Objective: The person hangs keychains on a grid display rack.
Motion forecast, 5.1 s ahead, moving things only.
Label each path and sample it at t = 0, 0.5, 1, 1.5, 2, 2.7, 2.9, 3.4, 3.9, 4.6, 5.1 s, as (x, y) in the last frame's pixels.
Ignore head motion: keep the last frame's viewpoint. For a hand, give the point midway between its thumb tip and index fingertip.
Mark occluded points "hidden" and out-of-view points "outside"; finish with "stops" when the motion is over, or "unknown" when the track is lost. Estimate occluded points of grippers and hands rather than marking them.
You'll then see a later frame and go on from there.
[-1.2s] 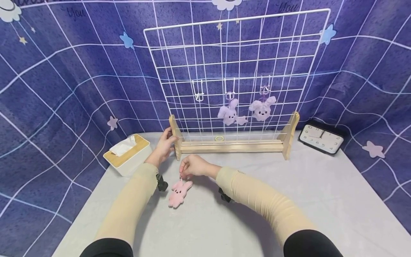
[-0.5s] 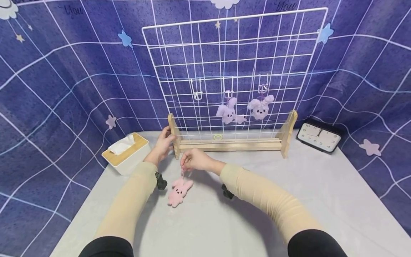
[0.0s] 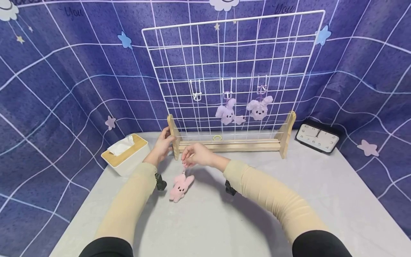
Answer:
pink plush bunny keychain: (181, 187) (182, 183) (185, 175) (192, 160) (193, 157) (197, 143) (196, 143) (195, 131) (197, 125) (196, 119) (197, 118)
right hand: (179, 162) (180, 159) (181, 154) (183, 146) (185, 138) (188, 124) (187, 122) (187, 112) (188, 102) (189, 95) (189, 94)

